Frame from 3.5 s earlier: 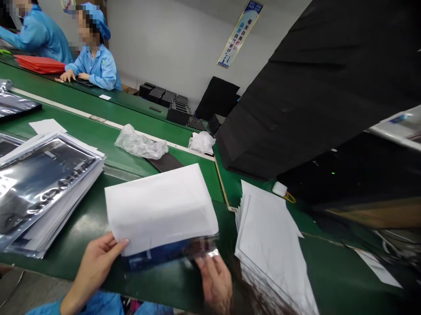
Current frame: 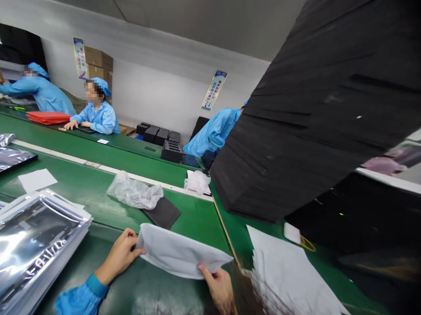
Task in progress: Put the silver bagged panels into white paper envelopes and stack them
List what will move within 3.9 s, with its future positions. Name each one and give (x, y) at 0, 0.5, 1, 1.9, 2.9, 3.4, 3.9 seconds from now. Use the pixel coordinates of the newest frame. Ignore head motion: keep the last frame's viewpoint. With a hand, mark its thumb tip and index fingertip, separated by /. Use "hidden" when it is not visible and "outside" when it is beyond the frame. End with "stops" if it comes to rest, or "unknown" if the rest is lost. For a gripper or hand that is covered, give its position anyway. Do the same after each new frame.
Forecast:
white paper envelope: (182, 252) (175, 263) (172, 254) (173, 251) (172, 257) (168, 261) (178, 272)
left hand: (143, 251)/(142, 253) (130, 240)/(135, 240) (141, 252)/(141, 252) (160, 277)/(157, 261) (168, 294)/(160, 273) (174, 314)/(166, 290) (153, 285)/(157, 257)
right hand: (201, 264)/(200, 270) (195, 272)/(192, 273) (192, 266)/(192, 270) (189, 270)/(183, 266) (175, 284)/(174, 270) (183, 275)/(180, 272) (213, 266)/(204, 266)

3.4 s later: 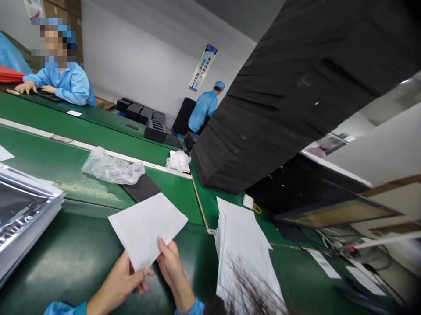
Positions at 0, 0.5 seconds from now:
white paper envelope: (147, 227) (156, 235)
left hand: (151, 267)/(145, 251) (132, 247)/(137, 225)
right hand: (160, 237)/(158, 235) (187, 227)/(179, 228)

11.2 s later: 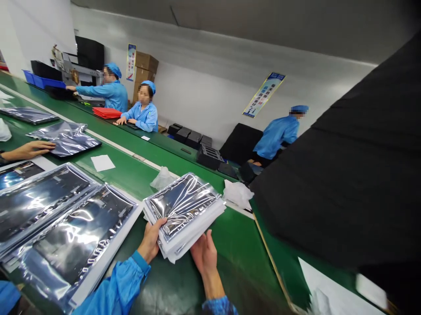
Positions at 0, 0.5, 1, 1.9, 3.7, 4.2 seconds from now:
stack of bagged panels and white envelopes: (184, 214) (174, 208) stops
silver bagged panel: (182, 205) (173, 200) (172, 200) (172, 198) hidden (248, 256)
left hand: (166, 219)/(165, 216) (168, 212)/(165, 210) (168, 219)/(164, 235) (169, 224)/(164, 225) (181, 254)/(178, 250) unknown
right hand: (210, 226)/(194, 224) (189, 211)/(186, 210) (190, 210)/(191, 214) (184, 199)/(187, 202) unknown

